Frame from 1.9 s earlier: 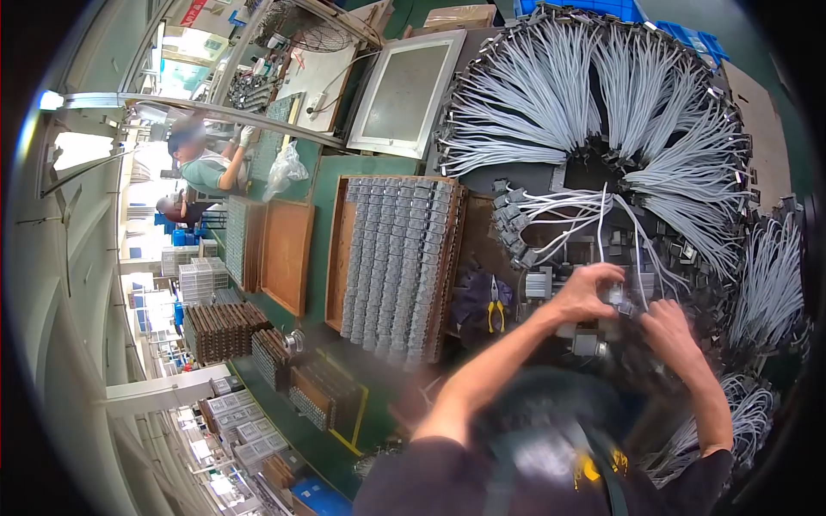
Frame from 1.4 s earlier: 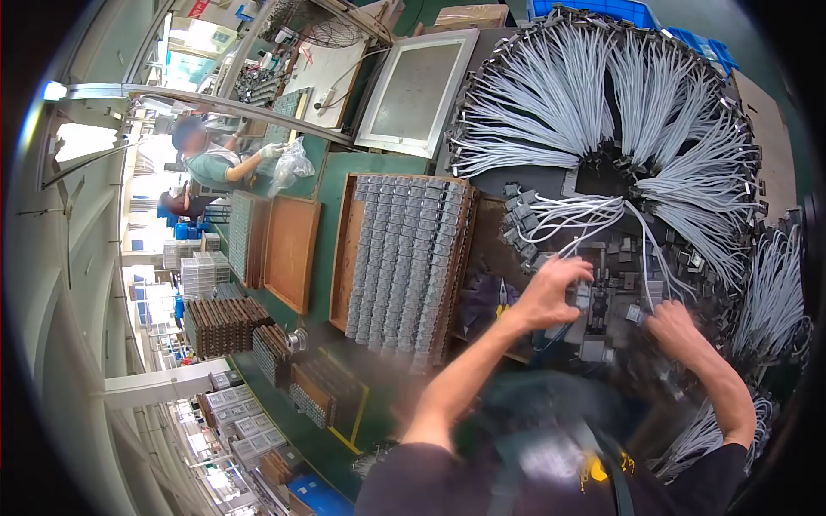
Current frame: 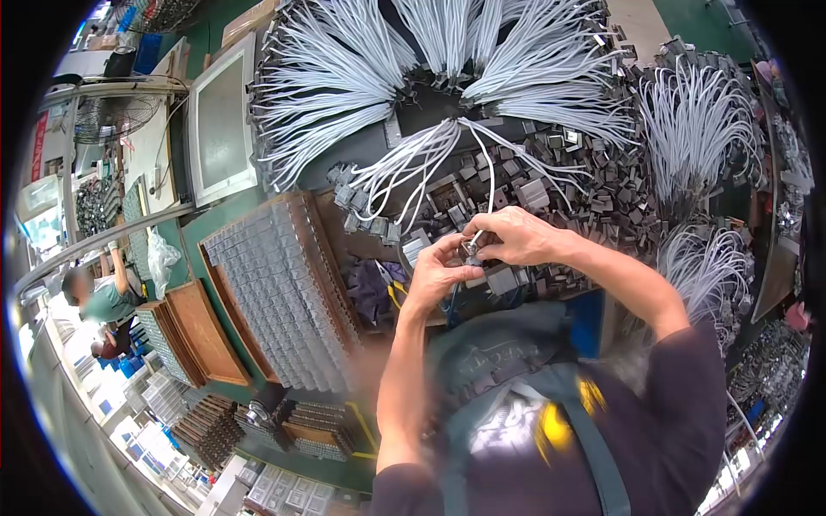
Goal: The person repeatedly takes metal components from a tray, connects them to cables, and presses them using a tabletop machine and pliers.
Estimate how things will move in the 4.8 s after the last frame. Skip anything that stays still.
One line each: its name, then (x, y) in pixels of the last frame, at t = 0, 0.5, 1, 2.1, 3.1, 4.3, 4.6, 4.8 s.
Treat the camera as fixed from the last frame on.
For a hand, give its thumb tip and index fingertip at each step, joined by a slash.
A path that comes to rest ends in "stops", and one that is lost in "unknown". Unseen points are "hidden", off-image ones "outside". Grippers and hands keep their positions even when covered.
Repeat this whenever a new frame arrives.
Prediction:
white cable: (492, 174) (487, 177) (483, 179) (482, 171) (480, 172) (480, 172) (480, 172) (437, 168)
small gray metal component: (470, 254) (470, 263) (484, 266) (464, 238) (429, 236) stops
small gray metal component: hidden hidden hidden hidden hidden (218, 250) (517, 245) (466, 232)
left hand: (480, 273)/(474, 236) (479, 283)/(472, 248) (474, 268)/(466, 254) (481, 242)/(461, 231) (330, 250)/(314, 246) (226, 253)/(212, 240) (524, 261)/(523, 229) (471, 248)/(466, 210)
right hand: (483, 256)/(472, 234) (480, 260)/(465, 238) (478, 241)/(481, 237) (491, 247)/(489, 229) (557, 200)/(555, 208) (557, 268)/(549, 246) (550, 276)/(535, 254) (542, 276)/(530, 252)

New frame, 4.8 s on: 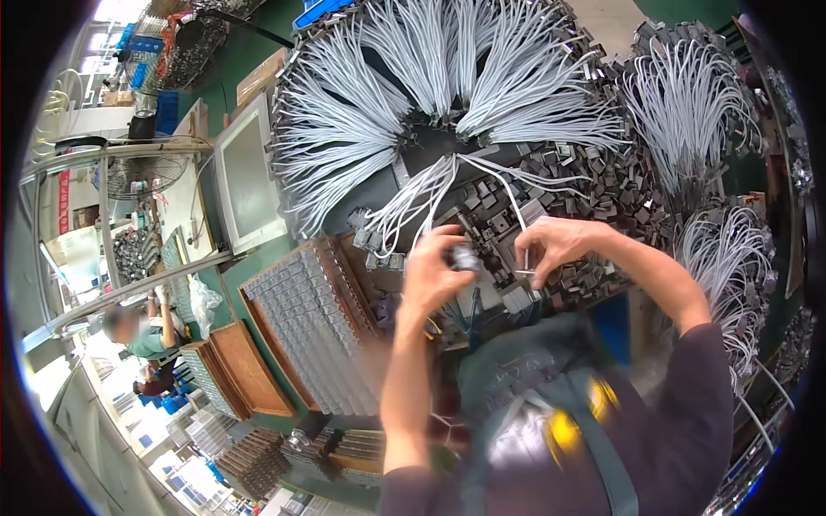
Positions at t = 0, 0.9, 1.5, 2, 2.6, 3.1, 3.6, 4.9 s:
white cable: (508, 196) (493, 204) (492, 204) (495, 206) (494, 199) (481, 196) (477, 196) (480, 190)
white cable: hidden (523, 176) (523, 176) (523, 176) (523, 176) (523, 176) (520, 173) (495, 197)
small gray metal component: (463, 259) (484, 288) (483, 290) (499, 285) (499, 274) (472, 257) (482, 254) hidden
left hand: (469, 273)/(462, 240) (495, 305)/(487, 273) (496, 301)/(481, 277) (501, 287)/(491, 276) (498, 268)/(492, 267) (482, 257)/(460, 254) (486, 258)/(465, 251) (256, 294)/(252, 296)
right hand: (537, 291)/(525, 269) (507, 288)/(498, 268) (496, 272)/(496, 269) (502, 271)/(503, 265) (505, 291)/(508, 261) (494, 263)/(491, 249) (574, 177)/(577, 168) (543, 289)/(522, 272)

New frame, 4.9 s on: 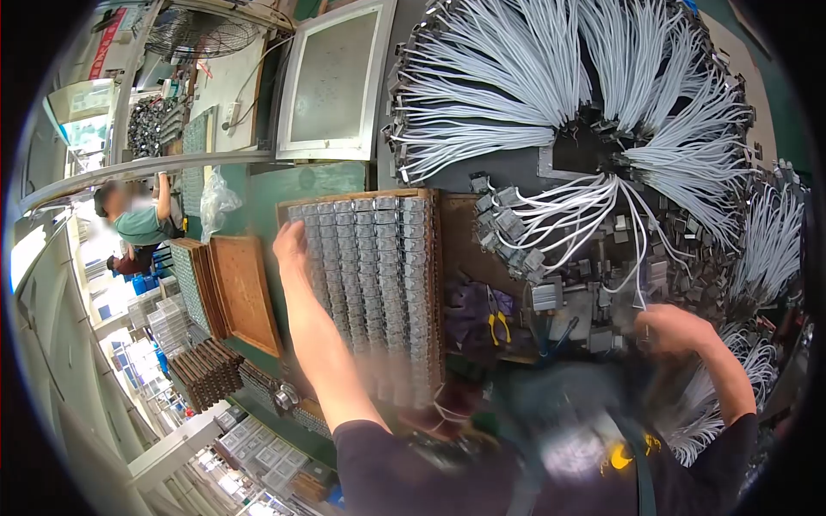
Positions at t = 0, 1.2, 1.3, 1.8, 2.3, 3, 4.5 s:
white cable: (636, 232) (588, 219) (589, 223) (579, 232) stops
white cable: (644, 245) (652, 258) (649, 258) (639, 258) (628, 260) (628, 261) (629, 253)
small gray metal component: hidden (586, 300) (593, 309) (596, 325) (598, 339) (601, 346) (607, 334)
left hand: (299, 220)/(290, 219) (585, 314)/(591, 281) (588, 320)/(599, 288) (567, 294)/(570, 263) (601, 361)/(604, 323) (605, 367)/(608, 330) (602, 334)/(598, 324)
right hand: (652, 354)/(641, 330) (654, 364)/(650, 339) (645, 363)/(644, 338) (626, 352)/(632, 326) (618, 351)/(609, 324) (618, 352)/(608, 321) (613, 349)/(620, 324)

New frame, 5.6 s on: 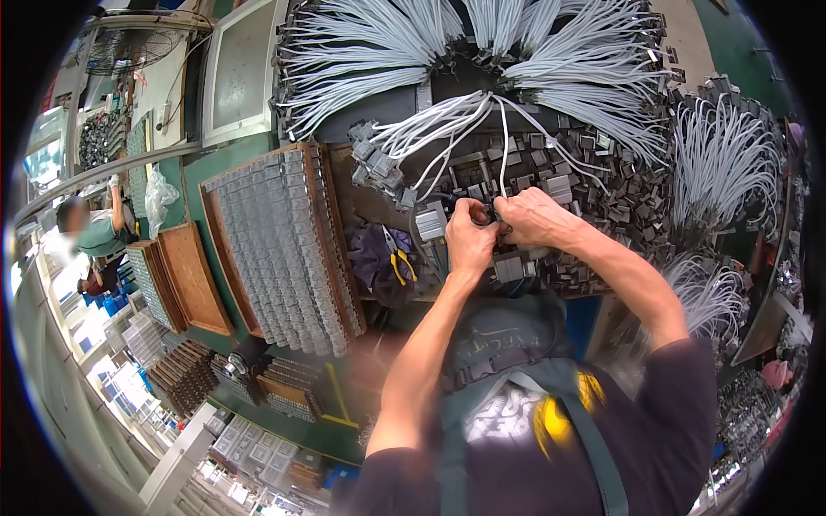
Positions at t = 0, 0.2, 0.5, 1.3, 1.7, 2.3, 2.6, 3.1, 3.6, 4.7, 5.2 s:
white cable: (505, 151) (502, 150) (502, 146) (504, 153) (504, 153) (504, 153) (504, 153) (504, 153) (462, 156) (458, 162) (458, 162)
white cable: (551, 139) (551, 139) (551, 139) (542, 145) (524, 167) (527, 160) (526, 166) (542, 157) (526, 161) (511, 168) (515, 163)
small gray metal component: hidden hidden hidden hidden hidden (211, 187) (205, 186) (506, 226) (469, 240) (483, 248) (500, 251)
left hand: (503, 224)/(479, 210) (496, 222)/(478, 212) (491, 213)/(477, 206) (465, 207)/(444, 190) (246, 203)/(231, 202) (217, 187)/(209, 188) (204, 191)/(198, 187) (502, 242)/(513, 209) (465, 243)/(480, 203) (497, 269)/(488, 234) (503, 261)/(491, 236)
right hand: (510, 234)/(514, 214) (507, 231)/(509, 214) (504, 225)/(506, 215) (569, 199)/(562, 204) (533, 260)/(535, 242) (552, 250)/(549, 240) (547, 269)/(532, 248) (558, 267)/(544, 239) (525, 246)/(517, 216) (510, 252)/(489, 223) (506, 230)/(508, 225)

